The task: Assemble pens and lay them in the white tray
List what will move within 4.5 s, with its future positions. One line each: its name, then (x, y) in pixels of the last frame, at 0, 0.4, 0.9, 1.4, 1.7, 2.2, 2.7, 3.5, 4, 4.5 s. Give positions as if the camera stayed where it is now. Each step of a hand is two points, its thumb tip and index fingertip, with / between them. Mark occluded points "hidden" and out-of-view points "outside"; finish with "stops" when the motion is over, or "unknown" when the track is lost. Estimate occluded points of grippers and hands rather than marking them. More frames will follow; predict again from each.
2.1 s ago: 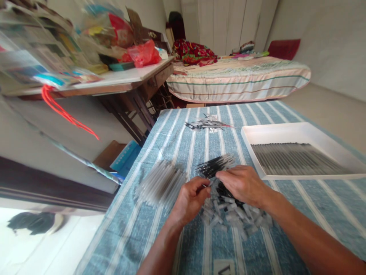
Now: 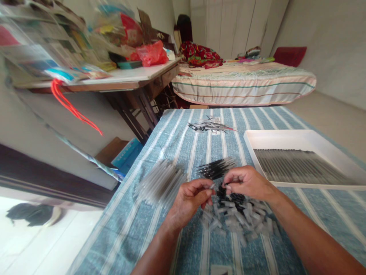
translucent grey pen barrel: (208, 189) (212, 192) (214, 196) (214, 200) (213, 197) stops
small black pen tip: (224, 185) (221, 188) (220, 193) (220, 197) (221, 193) (221, 196) hidden hidden hidden hidden
left hand: (214, 191)/(216, 188) (218, 197)/(220, 194) (221, 200)/(224, 199) (220, 204)/(224, 206) (219, 202)/(224, 202) (219, 203)/(223, 203) (219, 202)/(223, 203) (218, 201)/(222, 201) stops
right hand: (228, 188)/(226, 188) (223, 192)/(225, 188) (222, 196)/(221, 195) (220, 200)/(221, 199) (224, 198)/(222, 195) (223, 198)/(225, 200) (220, 193)/(230, 204) (219, 194)/(226, 202) stops

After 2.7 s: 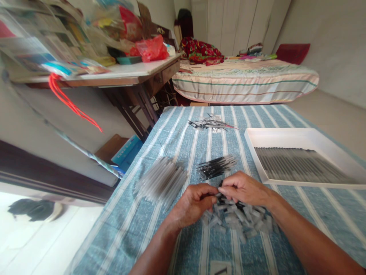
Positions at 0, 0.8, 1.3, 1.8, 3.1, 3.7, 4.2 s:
translucent grey pen barrel: (214, 195) (214, 194) (213, 194) (214, 194) (202, 181) (194, 182) (195, 180)
left hand: (218, 199)/(223, 201) (218, 198)/(222, 198) (217, 199)/(222, 198) (217, 198)/(222, 197) (209, 187)/(207, 188) (190, 170)/(187, 172) (193, 172)/(190, 172)
right hand: (220, 191)/(230, 201) (219, 191)/(226, 199) (218, 192)/(225, 198) (217, 191)/(227, 198) (230, 203)/(233, 203) (219, 201)/(222, 209) (214, 198)/(218, 204)

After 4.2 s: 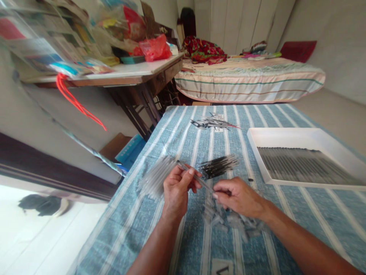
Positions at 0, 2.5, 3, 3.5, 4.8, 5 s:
right hand: (216, 196)/(220, 203) (326, 163)/(329, 164) (328, 163)/(332, 168) (263, 171)/(263, 177) (241, 172)/(235, 172) (241, 173)/(235, 172)

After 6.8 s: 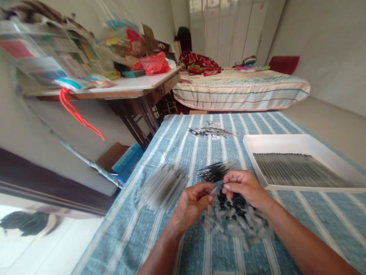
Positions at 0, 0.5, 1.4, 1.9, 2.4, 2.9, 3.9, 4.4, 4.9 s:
translucent grey pen barrel: (210, 192) (214, 194) (213, 196) (213, 196) (213, 197) (213, 198) (214, 197) (212, 198) (202, 189)
small black pen tip: (222, 186) (220, 188) (218, 193) (218, 191) hidden hidden hidden hidden hidden
left hand: (215, 197)/(217, 191) (217, 199)/(221, 196) (215, 202)/(221, 201) (213, 201)/(220, 201) (214, 203)/(220, 202) (214, 203)/(220, 201) (214, 203)/(218, 202) (213, 200)/(215, 205) (208, 193)/(204, 196)
right hand: (224, 185)/(224, 185) (221, 189)/(221, 188) (219, 195)/(218, 195) (218, 193)/(218, 194) (216, 194)/(222, 201) (217, 194)/(221, 198) (218, 194)/(223, 200) (218, 191)/(225, 199) (236, 212)/(233, 210)

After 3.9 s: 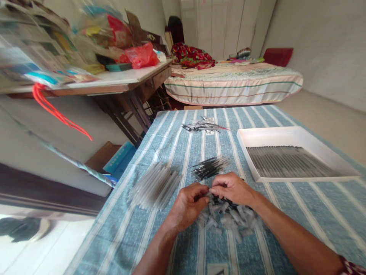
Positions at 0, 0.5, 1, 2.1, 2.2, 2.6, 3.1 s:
translucent grey pen barrel: (206, 193) (205, 194) (195, 186) (192, 185) (191, 184) (188, 183) (187, 183)
translucent pen cap: hidden hidden (225, 205) (213, 197) (211, 196) (207, 193) (204, 191)
left hand: (207, 199)/(211, 198) (206, 197)/(208, 201) (201, 189)/(197, 193) (190, 178)/(187, 179) (189, 178)/(186, 178) (185, 175)/(182, 177) (185, 175)/(182, 177)
right hand: (210, 190)/(216, 196) (211, 187)/(218, 195) (229, 207)/(226, 205) (214, 198)/(215, 203) (212, 197)/(214, 201) (210, 196)/(212, 202) (206, 194)/(209, 202)

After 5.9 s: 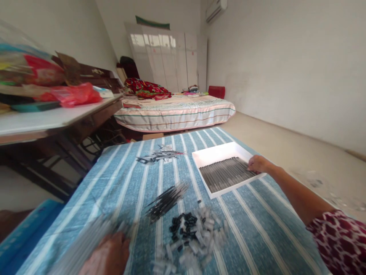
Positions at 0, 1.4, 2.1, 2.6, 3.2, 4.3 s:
translucent grey pen barrel: hidden (146, 236) (147, 237) (137, 236) (145, 237) (141, 237)
right hand: (247, 169)/(249, 171) (183, 211)/(183, 213) (190, 215)/(189, 217) (188, 217)/(187, 219) (183, 212)/(182, 213) (195, 202)/(197, 206)

